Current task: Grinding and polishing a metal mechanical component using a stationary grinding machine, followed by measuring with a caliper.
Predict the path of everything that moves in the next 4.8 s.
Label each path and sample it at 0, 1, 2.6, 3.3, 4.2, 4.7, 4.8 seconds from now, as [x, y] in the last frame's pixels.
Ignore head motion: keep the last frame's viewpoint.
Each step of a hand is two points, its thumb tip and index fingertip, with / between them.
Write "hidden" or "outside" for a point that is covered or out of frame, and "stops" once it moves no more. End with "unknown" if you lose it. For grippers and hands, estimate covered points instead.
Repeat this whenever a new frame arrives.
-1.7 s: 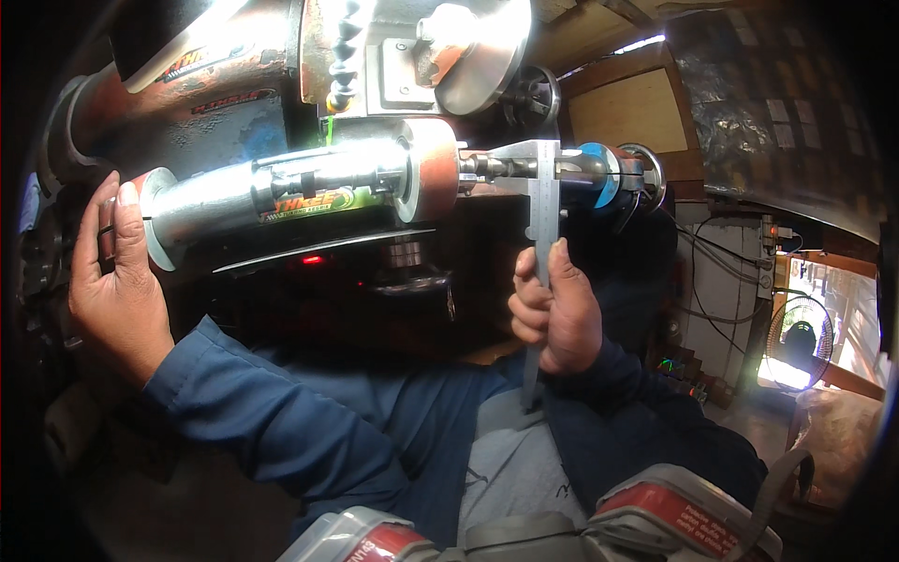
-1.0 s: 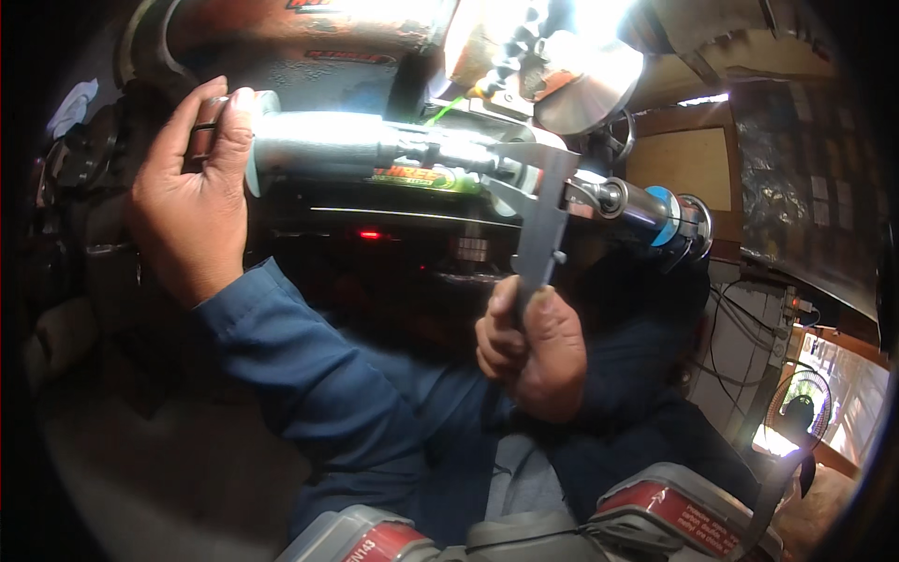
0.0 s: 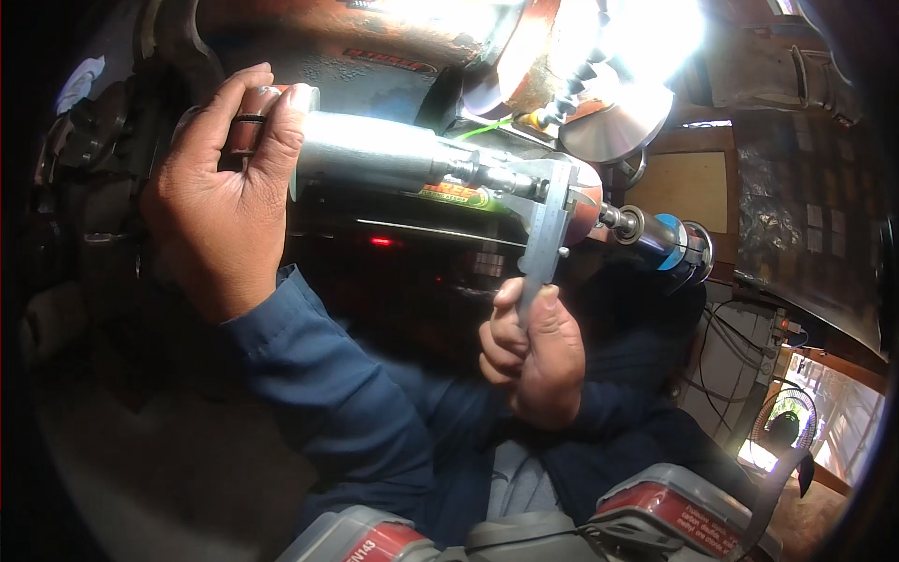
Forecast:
right hand: [555, 289]/[503, 301] [558, 290]/[502, 273] unknown

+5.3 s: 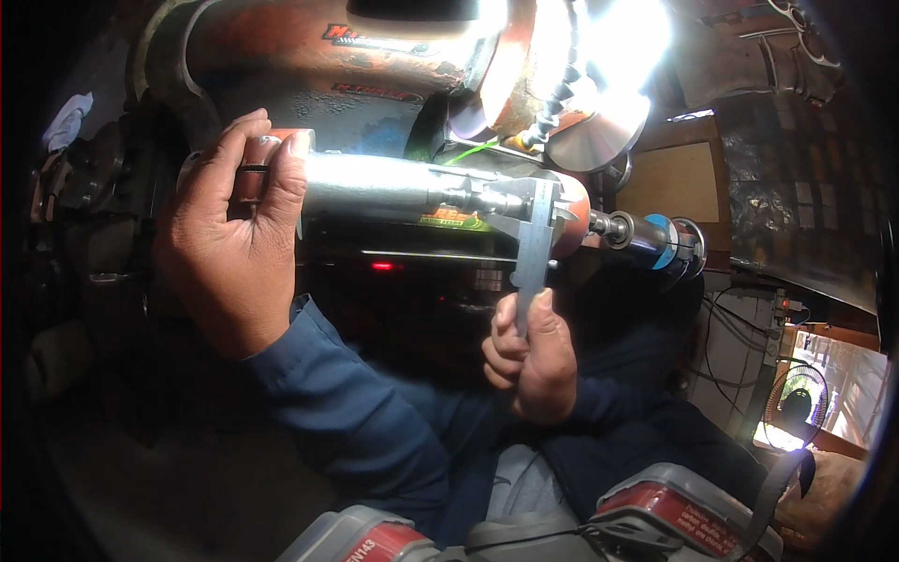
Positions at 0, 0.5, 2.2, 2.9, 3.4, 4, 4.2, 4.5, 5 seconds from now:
steel vernier caliper: [534, 256] hidden [535, 255] [639, 288] [612, 280] stops

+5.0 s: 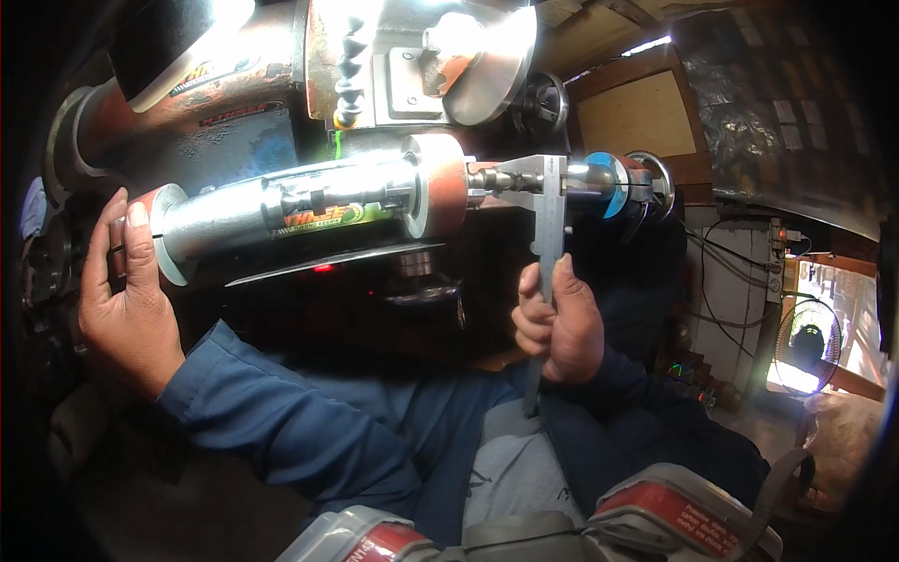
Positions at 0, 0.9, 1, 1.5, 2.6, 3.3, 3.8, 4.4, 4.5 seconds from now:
steel vernier caliper: [548, 239] [412, 253] [405, 248] hidden [420, 242] [557, 241] [660, 270] hidden hidden
metal spindle with camshaft: [299, 194] [275, 204] [272, 203] [269, 204] [264, 202] [270, 187] [190, 197] [225, 181] [222, 180]
left hand: [137, 212]/[125, 195] [143, 208]/[125, 193] [147, 210]/[127, 194] [145, 208]/[125, 192] [149, 203]/[123, 193] [120, 207]/[114, 189] [92, 195]/[87, 204] [114, 179]/[115, 183] [119, 174]/[115, 179]
right hand: [570, 253]/[529, 285] [429, 294]/[379, 314] [425, 288]/[381, 315] unknown

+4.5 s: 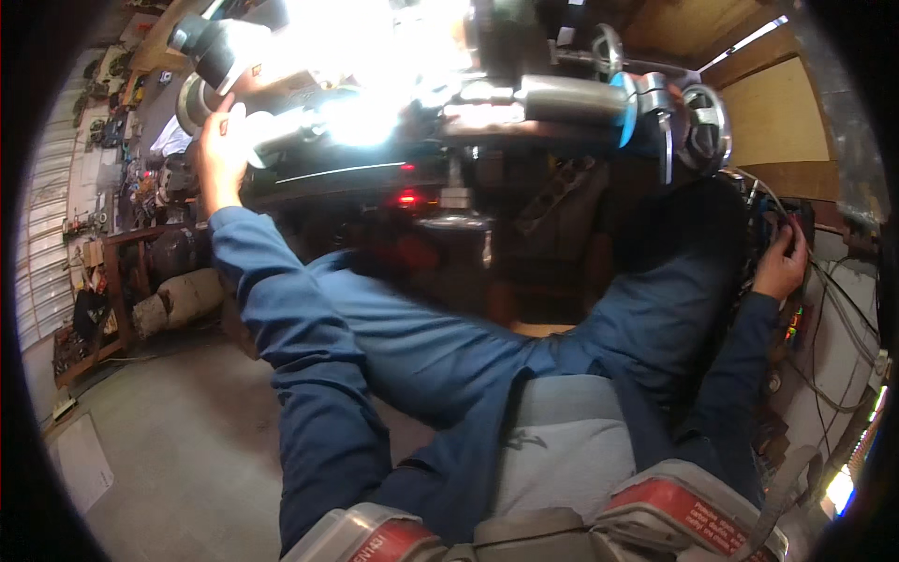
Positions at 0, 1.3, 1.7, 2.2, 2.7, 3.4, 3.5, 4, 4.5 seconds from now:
metal spindle with camshaft: [320, 122] [322, 113] [322, 111] [320, 110] [319, 110] [349, 96] [346, 101] [360, 88] [354, 94]
open spoked metal handwheel: [705, 129] [705, 129] [705, 129] [705, 129] [705, 129] [705, 129] [705, 129] [697, 113] [693, 111]
left hand: [239, 115]/[237, 118] [240, 94]/[240, 111] [239, 96]/[241, 106] [244, 97]/[244, 108] [240, 95]/[240, 108] [255, 94]/[249, 101] [253, 92]/[249, 102] [259, 82]/[253, 93] [257, 85]/[249, 90]
right hand: [785, 226]/[789, 217] [438, 235]/[441, 221] [463, 242]/[462, 203] [453, 239]/[457, 209] [451, 237]/[453, 212] [532, 231]/[523, 165] [661, 132]/[655, 107] [707, 120]/[725, 88] [714, 100]/[719, 68]

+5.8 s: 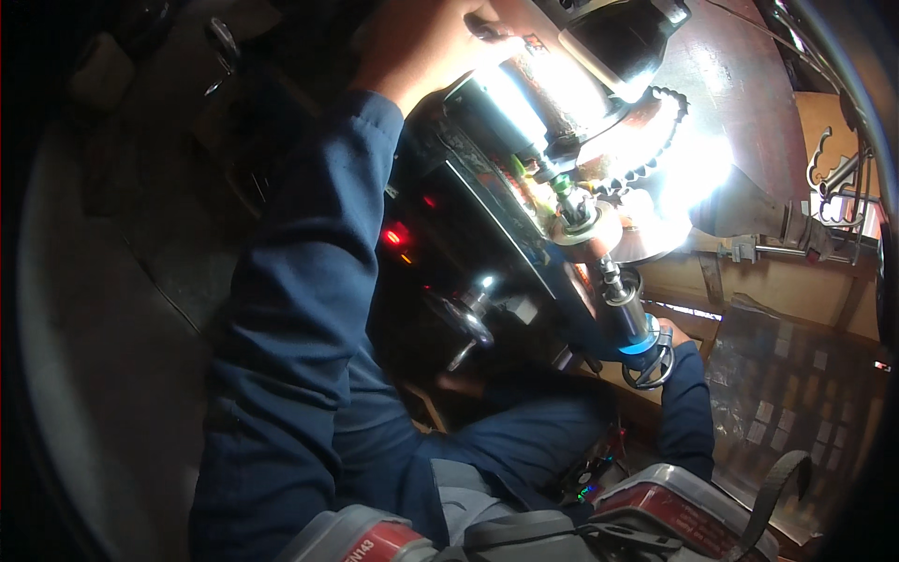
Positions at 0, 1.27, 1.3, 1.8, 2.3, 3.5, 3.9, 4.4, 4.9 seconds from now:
metal spindle with camshaft: [548, 162] [506, 133] [505, 135] [479, 124] [475, 119] [465, 110] stops
left hand: [492, 35]/[481, 18] [477, 28]/[466, 12] [473, 27]/[461, 11] [465, 21]/[461, 6] stops
right hand: [654, 317]/[644, 325] [629, 364]/[652, 383] [624, 359]/[651, 385] [663, 365]/[674, 353] [648, 322]/[643, 333] [664, 370]/[674, 360] [629, 374]/[649, 381] [620, 366]/[640, 364] [623, 366]/[642, 362]

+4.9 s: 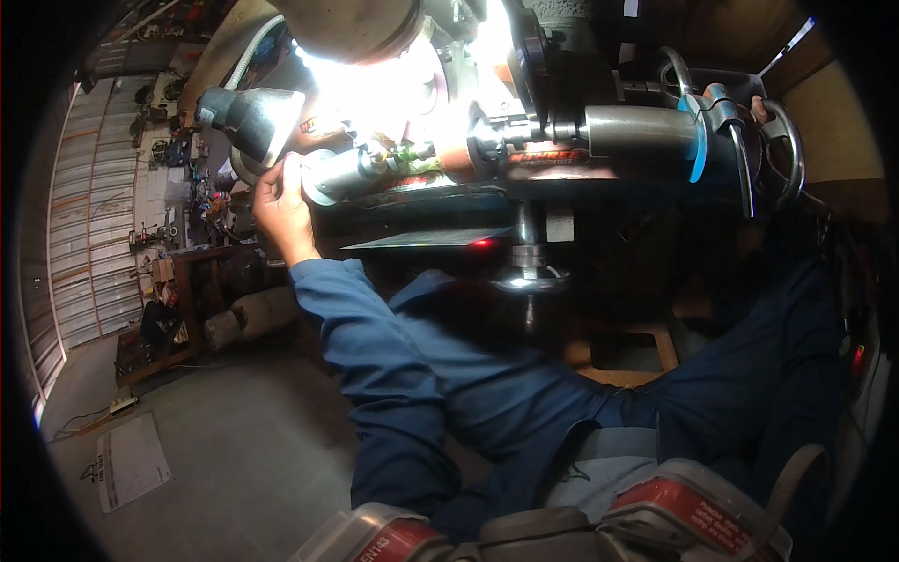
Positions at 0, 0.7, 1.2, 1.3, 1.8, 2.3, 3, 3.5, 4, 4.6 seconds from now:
metal spindle with camshaft: [374, 162] [378, 159] [389, 153] [391, 152] [402, 153] [404, 144] [393, 157] [395, 158] [392, 161] [397, 151]
open spoked metal handwheel: [777, 155] [781, 156] [781, 147] [781, 147] [786, 156] [783, 148] [786, 155] [789, 150] [795, 151] [777, 152]
right hand: [760, 181]/[781, 154] [781, 183]/[801, 162] [793, 135]/[796, 116] [791, 128]/[793, 112] [763, 181]/[809, 173] [792, 159]/[804, 142] [765, 81]/[772, 112] [717, 79]/[730, 107] [758, 89]/[766, 113] [793, 166]/[809, 129]

